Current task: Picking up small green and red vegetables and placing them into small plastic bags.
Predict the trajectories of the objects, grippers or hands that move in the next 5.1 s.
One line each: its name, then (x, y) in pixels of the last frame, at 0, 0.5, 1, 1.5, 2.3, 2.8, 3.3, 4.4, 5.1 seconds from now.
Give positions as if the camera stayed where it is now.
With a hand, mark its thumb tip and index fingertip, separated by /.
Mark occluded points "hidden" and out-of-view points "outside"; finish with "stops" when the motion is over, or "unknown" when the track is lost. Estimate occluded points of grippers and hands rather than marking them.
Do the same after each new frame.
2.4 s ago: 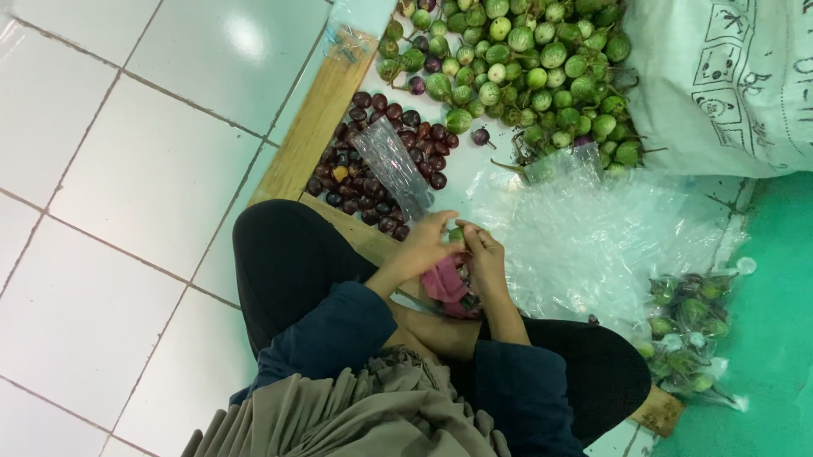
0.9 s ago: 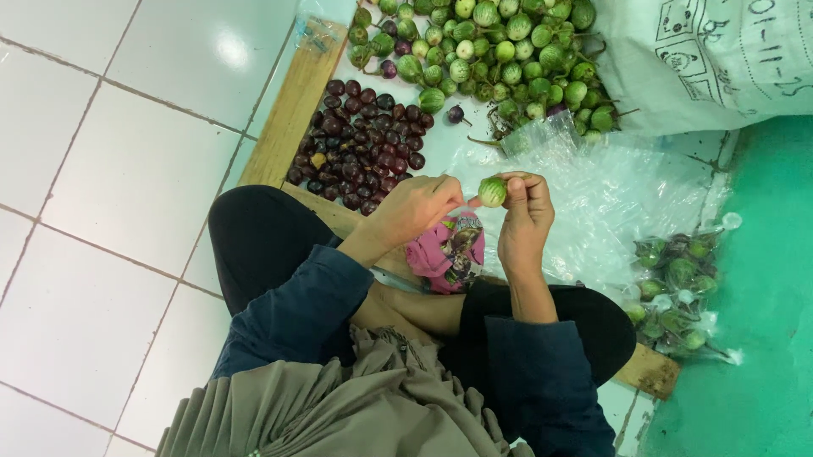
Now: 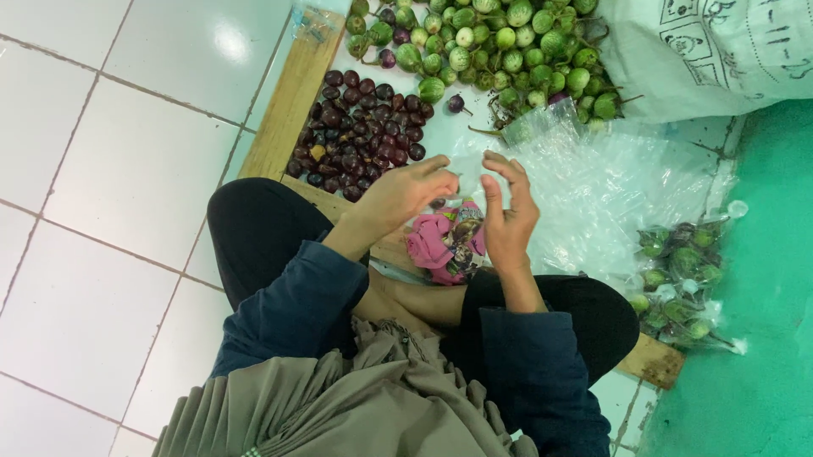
small clear plastic bag: (465, 180) (393, 151) (376, 139) stops
small pale green eggplant: (443, 180) (416, 179) (417, 180) (417, 180) (417, 180) (417, 180) (417, 180) (417, 180) hidden
green eggplant with long stem: hidden hidden hidden hidden (462, 177) (453, 202) (444, 226) (431, 224) hidden
pink patterned cloth: (446, 244) (436, 245) (436, 247) (437, 253) (439, 253) (432, 208) (431, 216) (430, 218) (408, 206)
left hand: (453, 193)/(451, 193) (375, 136)/(383, 130) (472, 90)/(483, 78) (457, 73)/(465, 48) (471, 180)/(459, 162) (416, 196)/(420, 220) (454, 225)/(452, 214) (438, 237)/(438, 202) (434, 218)/(439, 221)
right hand: (486, 174)/(488, 162) (462, 229)/(466, 209) (449, 229)/(452, 214) (445, 229)/(450, 215) (453, 229)/(458, 215) (442, 227)/(442, 213) (475, 209)/(460, 213) (466, 204)/(480, 197) (422, 228)/(427, 197)

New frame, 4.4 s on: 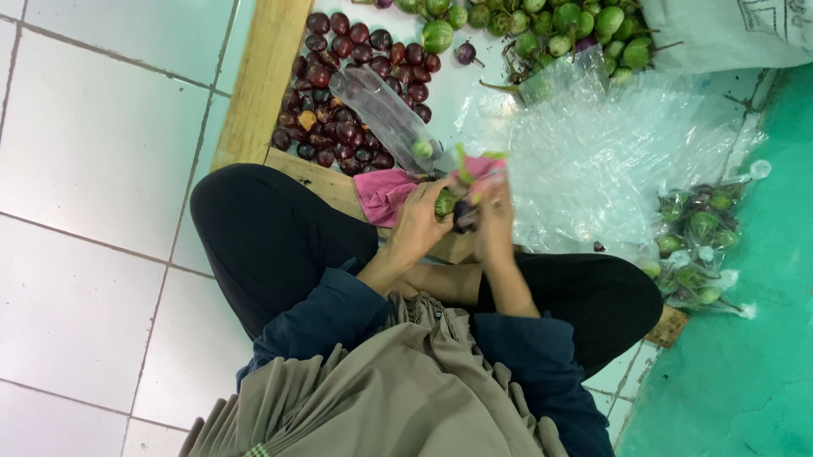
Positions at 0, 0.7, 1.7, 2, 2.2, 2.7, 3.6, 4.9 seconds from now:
small clear plastic bag: (387, 119) (387, 119) (390, 121) (392, 132) (388, 148) (426, 141) (480, 147) (508, 169)
small pale green eggplant: (423, 150) hidden (417, 153) (415, 156) hidden hidden hidden (468, 183)
green eggplant with long stem: (445, 203) hidden (356, 70) (363, 89) (361, 97) (408, 168) (457, 158) (496, 183)
pink patterned cloth: (438, 190) (415, 177) (426, 198) (441, 220) stops
left hand: (451, 217)/(452, 179) (447, 195)/(450, 196) (368, 74)/(355, 50) (374, 99)/(362, 71) (378, 115)/(364, 84) (410, 146)/(412, 121) (446, 183)/(450, 134) (470, 198)/(468, 181)
right hand: (486, 183)/(499, 172) (441, 217)/(445, 178) (433, 240)/(442, 214) (409, 163)/(409, 120) (383, 136)/(371, 103) (447, 132)/(457, 130) (507, 160)/(510, 159) (563, 151)/(567, 150)

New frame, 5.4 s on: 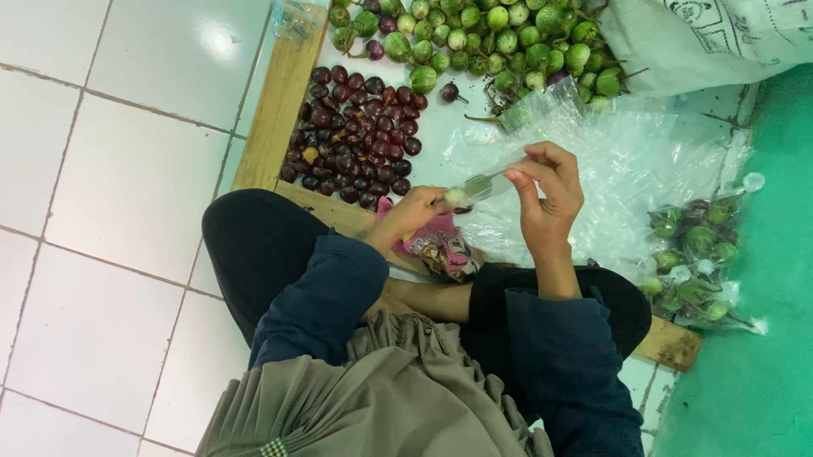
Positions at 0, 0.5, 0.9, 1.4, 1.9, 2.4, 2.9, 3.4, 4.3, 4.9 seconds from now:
small clear plastic bag: (484, 183) (474, 192) (480, 190) (456, 194) (464, 202) (464, 196) (445, 192) (446, 213) (458, 205) (444, 221)
small pale green eggplant: (455, 197) (445, 201) (443, 203) hidden hidden hidden hidden hidden (414, 233) (412, 236)
green eggplant with long stem: (478, 188) (467, 198) (465, 204) (458, 199) (453, 212) (448, 225) (424, 235) (430, 253) (433, 242) (432, 245)
left hand: (458, 208)/(447, 214) (454, 218)/(454, 195) (457, 221)/(453, 205) (473, 215)/(467, 181) (464, 207)/(461, 211) (466, 205)/(469, 215) (452, 215)/(448, 226) (460, 228)/(463, 230) (441, 185)/(471, 213) (446, 203)/(458, 217)
right hand: (511, 167)/(512, 166) (494, 174)/(495, 173) (512, 162)/(511, 162) (451, 211)/(451, 209) (472, 213)/(478, 192) (483, 186)/(491, 178) (461, 176)/(466, 175) (456, 185)/(458, 182) (500, 159)/(503, 157) (444, 195)/(444, 187)

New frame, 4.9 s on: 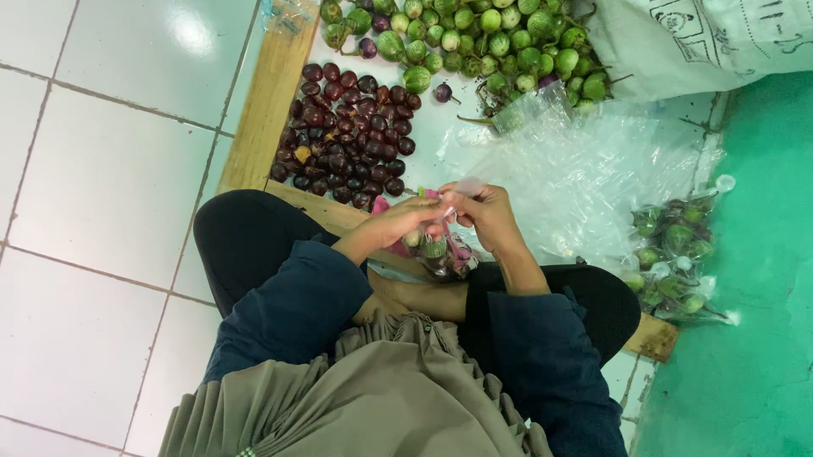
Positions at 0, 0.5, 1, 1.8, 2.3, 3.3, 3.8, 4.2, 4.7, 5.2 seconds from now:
small clear plastic bag: (445, 222) (451, 202) (443, 215) (440, 215) (427, 237) (402, 236) (412, 217) (428, 213) (421, 204) (424, 202)
green eggplant with long stem: (433, 246) (436, 249) (424, 257) (423, 247) (416, 258) (407, 235) (403, 224) hidden hidden hidden
left hand: (447, 204)/(457, 218) (448, 204)/(447, 223) (451, 217)/(450, 229) (447, 205)/(447, 220) (447, 207)/(446, 225) (436, 207)/(428, 220) (424, 194)/(433, 198) (438, 200)/(450, 179) (426, 182)/(433, 179) (431, 200)/(421, 194)
right hand: (446, 196)/(445, 188) (483, 180)/(481, 164) (487, 170)/(487, 168) (488, 168)/(488, 166) (449, 199)/(452, 200) (444, 212)/(425, 194) (452, 210)/(451, 222) (445, 186)/(442, 197) (430, 193)/(427, 193) (434, 195)/(430, 198)

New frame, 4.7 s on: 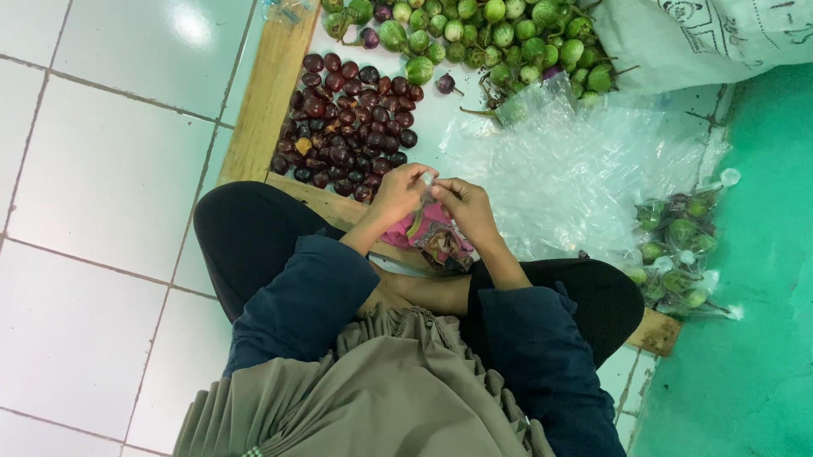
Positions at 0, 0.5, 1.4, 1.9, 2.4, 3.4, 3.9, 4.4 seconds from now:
small clear plastic bag: (424, 197) (428, 195) (423, 198) (424, 201) (438, 199) (721, 285) (719, 278) (717, 271)
left hand: (429, 175)/(436, 172) (434, 193)/(424, 187) (429, 186)/(427, 185) (431, 186)/(435, 184) (434, 190)/(437, 177) (687, 299)/(720, 270) (604, 249)/(623, 238) (377, 152)/(392, 144)
right hand: (433, 186)/(431, 186) (438, 188)/(434, 191) (436, 197)/(438, 165) (437, 187)/(436, 176) (441, 183)/(441, 179) (741, 286)/(750, 281) (692, 228)/(703, 219) (457, 203)/(452, 191)

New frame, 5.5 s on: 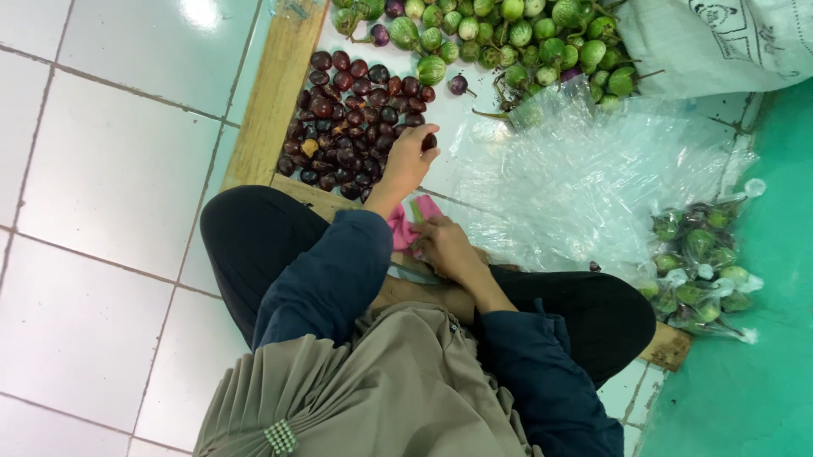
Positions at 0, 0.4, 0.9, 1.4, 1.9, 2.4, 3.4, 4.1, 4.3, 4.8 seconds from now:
pink patterned cloth: (413, 226) (449, 217) (438, 222) (438, 211) (431, 205) (445, 204) (429, 219) (445, 244) stops
dark red round vegetable: (429, 141) (402, 184) hidden hidden hidden hidden hidden (411, 231) (414, 231) (427, 234)
left hand: (435, 147)/(435, 127) (396, 181)/(403, 168) (455, 219)/(459, 205) (447, 219)/(451, 203) (441, 210)/(445, 190) (445, 223)/(449, 203) (438, 209)/(446, 207) (415, 215)/(422, 208) (417, 221)/(425, 210) (428, 229)/(436, 217)
right hand: (417, 242)/(410, 228) (446, 215)/(452, 202) (459, 195)/(453, 190) (441, 200)/(446, 178) (436, 206)/(442, 174) (447, 201)/(453, 174) (423, 225)/(433, 192) (476, 212)/(491, 203) (490, 212)/(493, 208) (538, 205)/(534, 204)

